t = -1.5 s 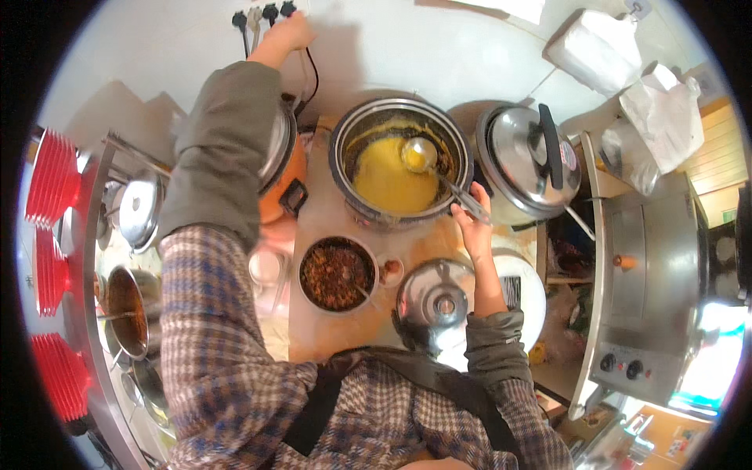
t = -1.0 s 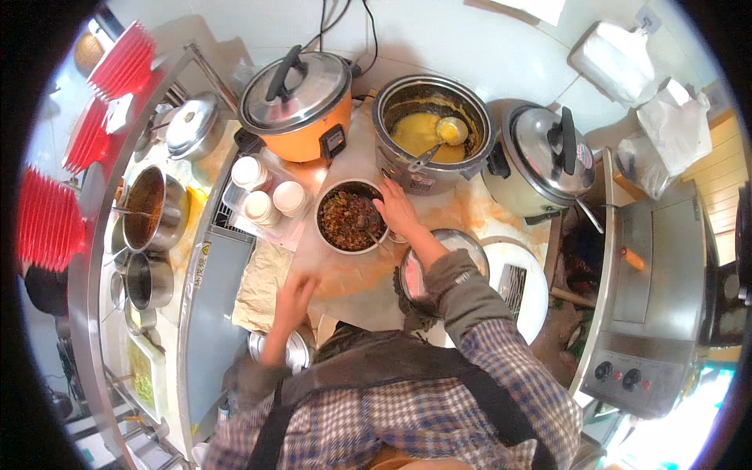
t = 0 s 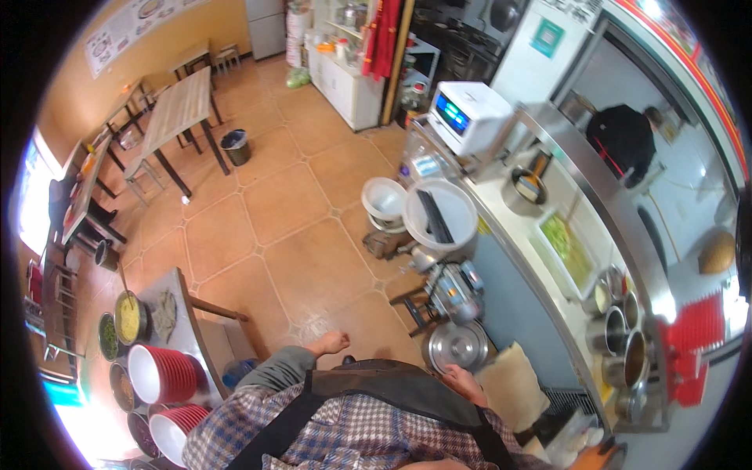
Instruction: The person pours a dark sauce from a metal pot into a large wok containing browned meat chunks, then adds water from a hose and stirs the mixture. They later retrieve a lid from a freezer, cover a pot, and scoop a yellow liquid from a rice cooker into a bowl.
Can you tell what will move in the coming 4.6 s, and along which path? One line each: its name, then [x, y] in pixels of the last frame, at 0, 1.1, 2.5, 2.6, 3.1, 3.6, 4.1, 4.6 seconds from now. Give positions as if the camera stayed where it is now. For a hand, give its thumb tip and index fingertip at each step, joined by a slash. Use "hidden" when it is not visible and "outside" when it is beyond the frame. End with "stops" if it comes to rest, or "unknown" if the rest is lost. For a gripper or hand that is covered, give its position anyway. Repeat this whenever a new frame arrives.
left hand: [349, 345]/[347, 342] [275, 202]/[273, 206] [430, 84]/[429, 85] [442, 74]/[442, 76] [445, 61]/[444, 62] [442, 64]/[440, 64] [403, 61]/[402, 61] [386, 70]/[382, 71]
right hand: [446, 375]/[448, 366] [378, 135]/[378, 134] [468, 112]/[468, 117] [472, 108]/[472, 112] [481, 101]/[481, 103] [474, 84]/[474, 87] [477, 75]/[478, 77] [456, 57]/[456, 60]

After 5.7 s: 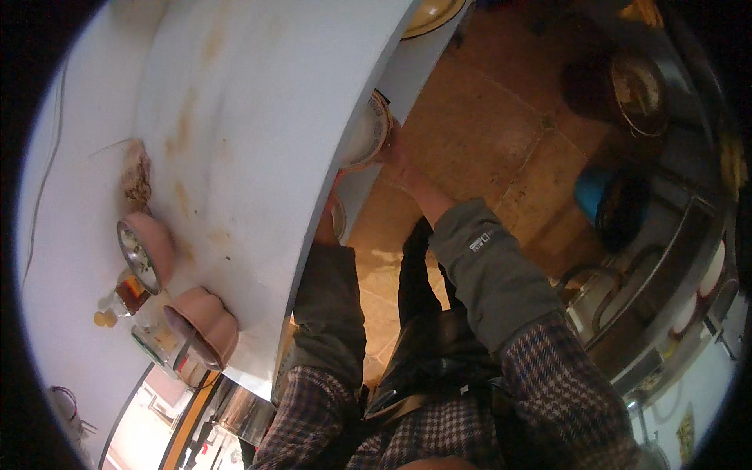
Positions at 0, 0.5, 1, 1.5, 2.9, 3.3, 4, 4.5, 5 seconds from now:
white bowl with blue patterned rim: [369, 132] [423, 175] [526, 284] [612, 363] [663, 371] [654, 376] [651, 381] [579, 412] [403, 464]
small stack of brown-rimmed bowls: [356, 136] [357, 146] [336, 142] hidden hidden hidden hidden hidden hidden
left hand: [322, 155]/[324, 150] [329, 166]/[336, 161] [406, 161]/[416, 164] [616, 358]/[626, 333] [668, 375]/[683, 353] [663, 375]/[667, 358] [660, 376]/[667, 362] [601, 412]/[592, 400] [425, 469]/[418, 461]
right hand: [368, 136]/[380, 117] [444, 196]/[458, 174] [533, 324]/[540, 304] [591, 391]/[591, 380] [617, 396]/[617, 394] [621, 403]/[613, 400] [633, 402]/[627, 397] [494, 423]/[493, 415] [336, 428]/[337, 423]

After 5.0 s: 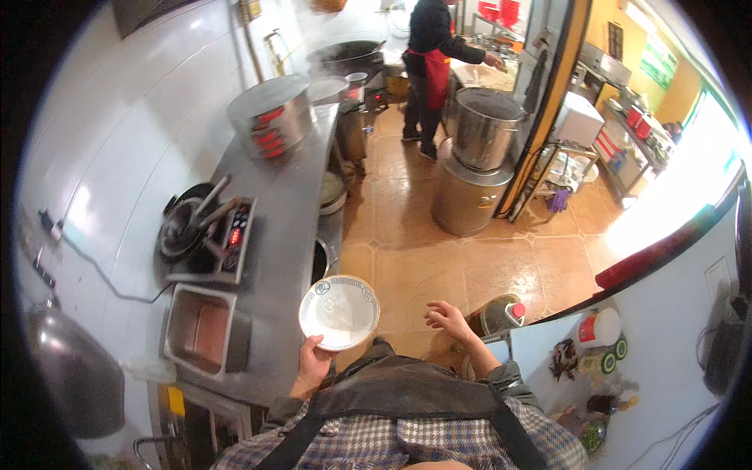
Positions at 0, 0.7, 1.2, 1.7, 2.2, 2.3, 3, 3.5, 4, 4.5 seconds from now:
white bowl with blue patterned rim: [338, 313] [501, 202] [568, 184] [601, 172] [605, 158] [605, 152] [580, 110] [559, 79] [536, 51] [523, 43]
left hand: [319, 338]/[325, 325] [495, 180]/[499, 176] [574, 162]/[573, 163] [606, 154]/[605, 157] [614, 145]/[607, 143] [614, 139]/[607, 137] [591, 101]/[583, 98] [571, 73]/[564, 71] [546, 48]/[540, 46] [530, 37]/[523, 36]
right hand: [431, 312]/[428, 304] [534, 301]/[534, 301] [603, 225]/[602, 225] [619, 251]/[619, 253] [638, 251]/[637, 253] [643, 229]/[642, 232] [625, 177]/[624, 178] [601, 138]/[601, 139] [580, 100]/[579, 101] [576, 82]/[574, 83]

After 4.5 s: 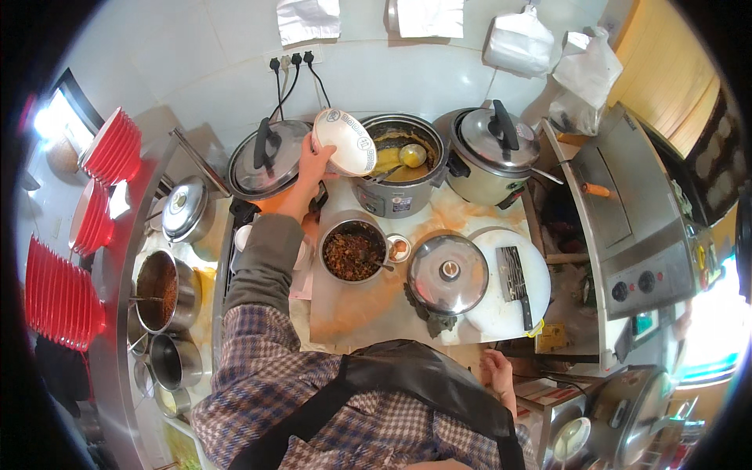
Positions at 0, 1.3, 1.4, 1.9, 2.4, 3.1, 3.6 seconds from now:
white bowl with blue patterned rim: [344, 142] [308, 330] [316, 335] [328, 330] [333, 324] stops
metal ladle: [403, 162] [410, 148] [400, 149] [419, 171] [403, 144] [414, 157] [397, 159]
left hand: [333, 148]/[315, 135] [301, 350]/[293, 338] [313, 355]/[304, 342] [326, 351]/[319, 339] [314, 349]/[322, 341] [313, 375]/[319, 372] [309, 378]/[315, 376]
right hand: [487, 359]/[485, 353] [416, 151]/[417, 146] [408, 158]/[407, 153] [439, 168]/[435, 168] [431, 163]/[421, 161] [433, 172]/[428, 168] [429, 193]/[418, 188]

